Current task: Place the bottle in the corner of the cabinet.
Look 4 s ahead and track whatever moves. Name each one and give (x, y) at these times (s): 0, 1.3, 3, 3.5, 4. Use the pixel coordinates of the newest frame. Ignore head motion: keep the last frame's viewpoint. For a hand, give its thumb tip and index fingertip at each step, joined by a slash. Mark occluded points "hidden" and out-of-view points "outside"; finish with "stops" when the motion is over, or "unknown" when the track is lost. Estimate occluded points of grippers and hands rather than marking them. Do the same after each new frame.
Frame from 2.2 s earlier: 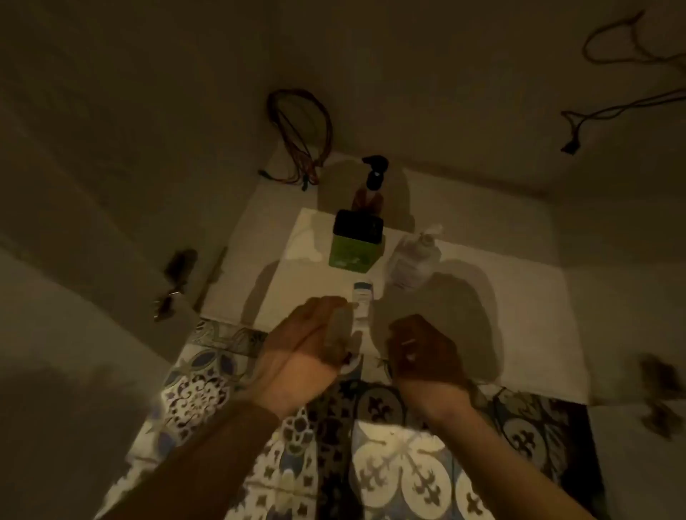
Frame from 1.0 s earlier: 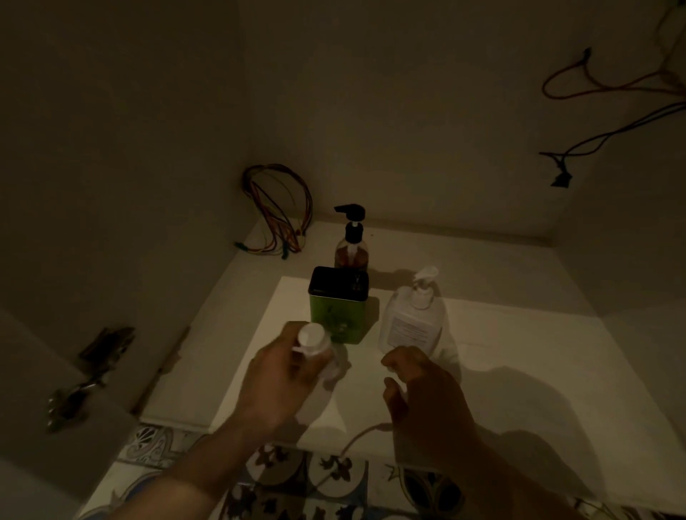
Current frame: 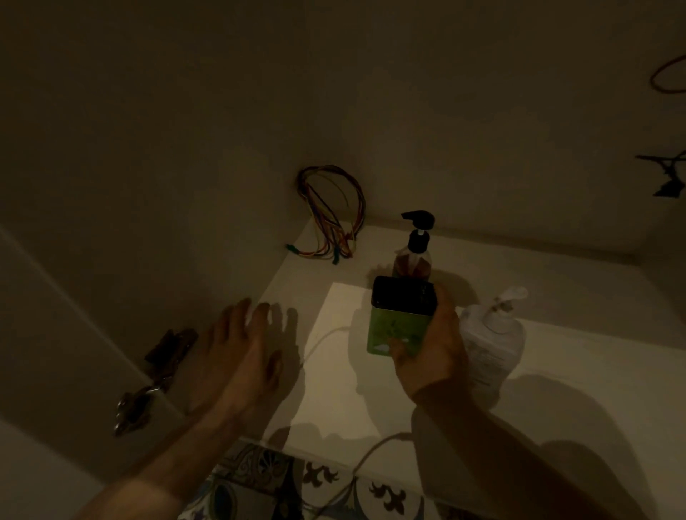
green tin with black lid: (400, 317) (275, 303) (274, 295) stops
white pump bottle: (491, 345) (491, 345) hidden hidden (292, 265)
amber bottle with black pump: (413, 264) (413, 264) (413, 264) (413, 264) (405, 276)
left hand: (279, 355)/(264, 310) (261, 301)/(285, 260) unknown
right hand: (394, 342)/(433, 285) (507, 370)/(526, 395) unknown

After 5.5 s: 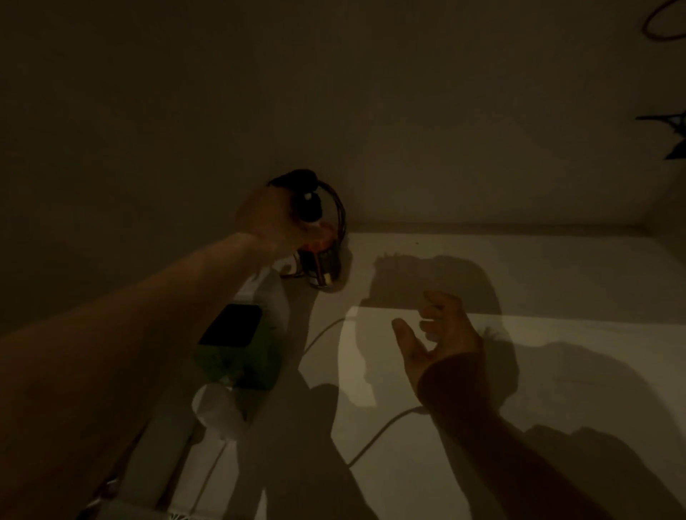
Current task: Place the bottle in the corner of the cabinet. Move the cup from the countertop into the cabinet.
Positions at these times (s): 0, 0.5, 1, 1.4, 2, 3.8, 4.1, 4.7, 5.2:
amber bottle with black pump: (317, 249) (288, 263) (286, 274) (286, 281) hidden hidden hidden hidden hidden
left hand: (331, 232)/(312, 220) (299, 232)/(273, 227) (280, 237)/(259, 240) (273, 240)/(249, 251) (301, 260)/(277, 219) unknown

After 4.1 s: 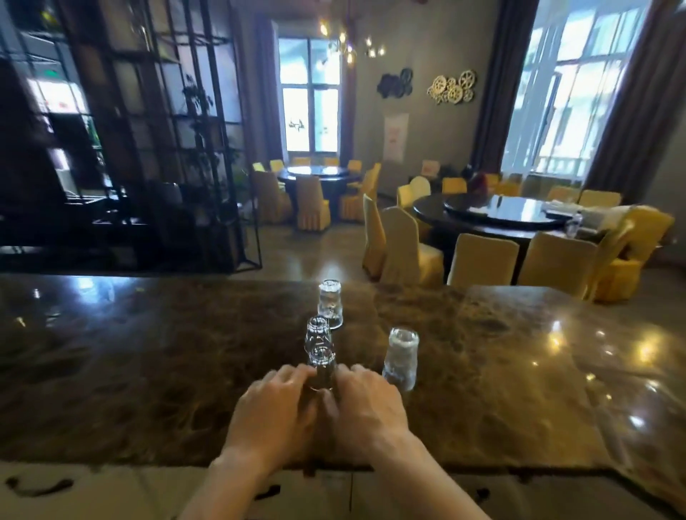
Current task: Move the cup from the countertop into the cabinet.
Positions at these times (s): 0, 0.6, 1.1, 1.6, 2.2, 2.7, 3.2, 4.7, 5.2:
short clear glass: (322, 368) (322, 368) (312, 345) (269, 346) (293, 360) (285, 353) stops
short clear glass: (318, 333) (318, 333) (318, 333) (314, 338) (334, 323) (330, 349) (323, 349) hidden (322, 349)
tall textured glass: (330, 303) (330, 303) (330, 303) (330, 303) (330, 303) (330, 303) (330, 303) (365, 281) (371, 294)
left hand: (320, 396)/(318, 371) (332, 375)/(324, 329) (324, 351)/(308, 337) (275, 337)/(259, 336) (311, 372)/(289, 343) (301, 365)/(279, 336) (303, 368)/(282, 333) (358, 271)/(364, 281) (364, 294)/(375, 296)
right hand: (321, 387)/(332, 381) (354, 353)/(359, 327) (331, 322)/(335, 304) (311, 345)/(305, 312) (320, 325)/(347, 320) (313, 358)/(333, 332) (306, 367)/(327, 334) (386, 350)/(387, 331) (414, 353)/(413, 324)

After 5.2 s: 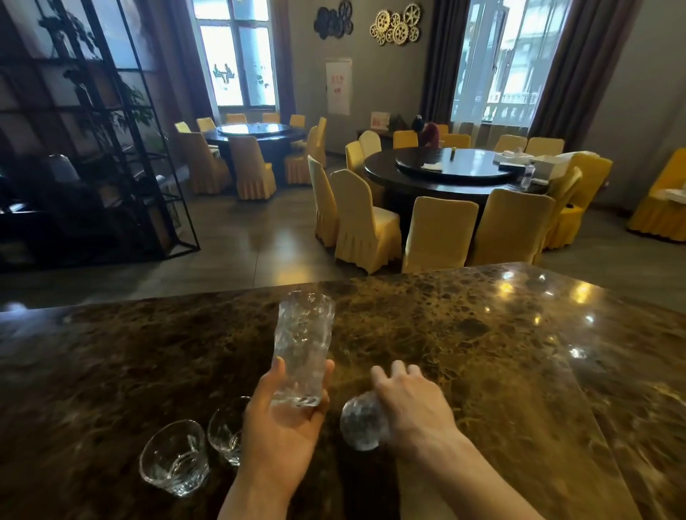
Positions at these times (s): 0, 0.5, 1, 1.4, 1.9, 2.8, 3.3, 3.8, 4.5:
short clear glass: (175, 459) (175, 459) (175, 459) (175, 459) (175, 459) (175, 459) (175, 459) (177, 456) (146, 483)
short clear glass: (229, 432) (229, 432) (229, 432) (229, 432) (229, 432) (229, 432) (229, 432) (234, 432) (219, 461)
tall textured glass: (302, 348) (318, 408) stops
tall textured glass: (368, 420) (396, 396) (386, 401) (374, 399) (369, 400) stops
left hand: (287, 359)/(309, 349) (356, 443)/(311, 391) (342, 443)/(300, 398) (338, 439)/(299, 391) (340, 440)/(302, 391) (329, 463)/(289, 416) (187, 490)/(140, 456) (203, 488)/(164, 413) (172, 517)/(135, 449)
right hand: (378, 425)/(372, 373) (397, 395)/(388, 414) (356, 435)/(385, 389) (342, 431)/(375, 382) (342, 435)/(370, 388) (360, 451)/(377, 451) (217, 507)/(234, 464) (219, 456)/(249, 377) (189, 493)/(237, 416)

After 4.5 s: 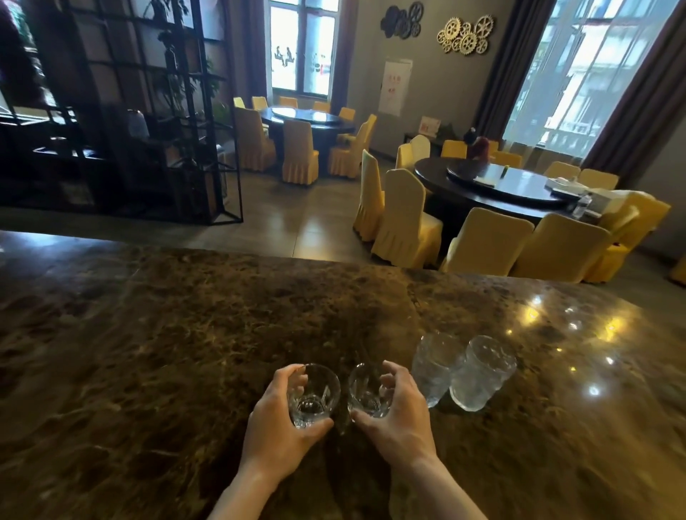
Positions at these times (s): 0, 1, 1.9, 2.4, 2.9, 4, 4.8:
short clear glass: (312, 396) outside outside outside outside outside outside
short clear glass: (371, 391) outside outside outside outside outside (304, 514)
left hand: (335, 426)/(305, 367) outside outside outside outside outside outside
right hand: (348, 411)/(384, 359) outside outside outside outside outside/(326, 500) outside/(306, 496)

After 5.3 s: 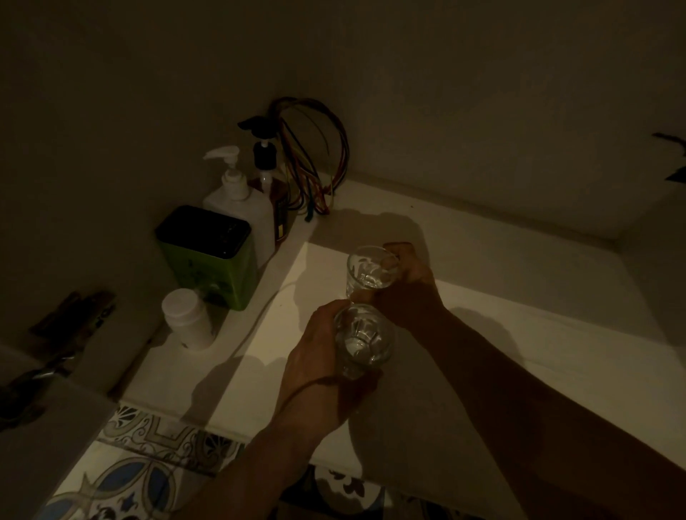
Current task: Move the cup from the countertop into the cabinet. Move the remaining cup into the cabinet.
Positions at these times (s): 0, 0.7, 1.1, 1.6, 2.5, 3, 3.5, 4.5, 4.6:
short clear glass: (372, 273) (374, 273) (397, 276) stops
left hand: (383, 362)/(355, 308) (384, 366)/(358, 299) (396, 376)/(333, 270) (479, 273)/(388, 178) unknown
right hand: (350, 296)/(379, 252) (352, 298)/(390, 241) (389, 280)/(424, 240) (430, 271)/(462, 230) unknown

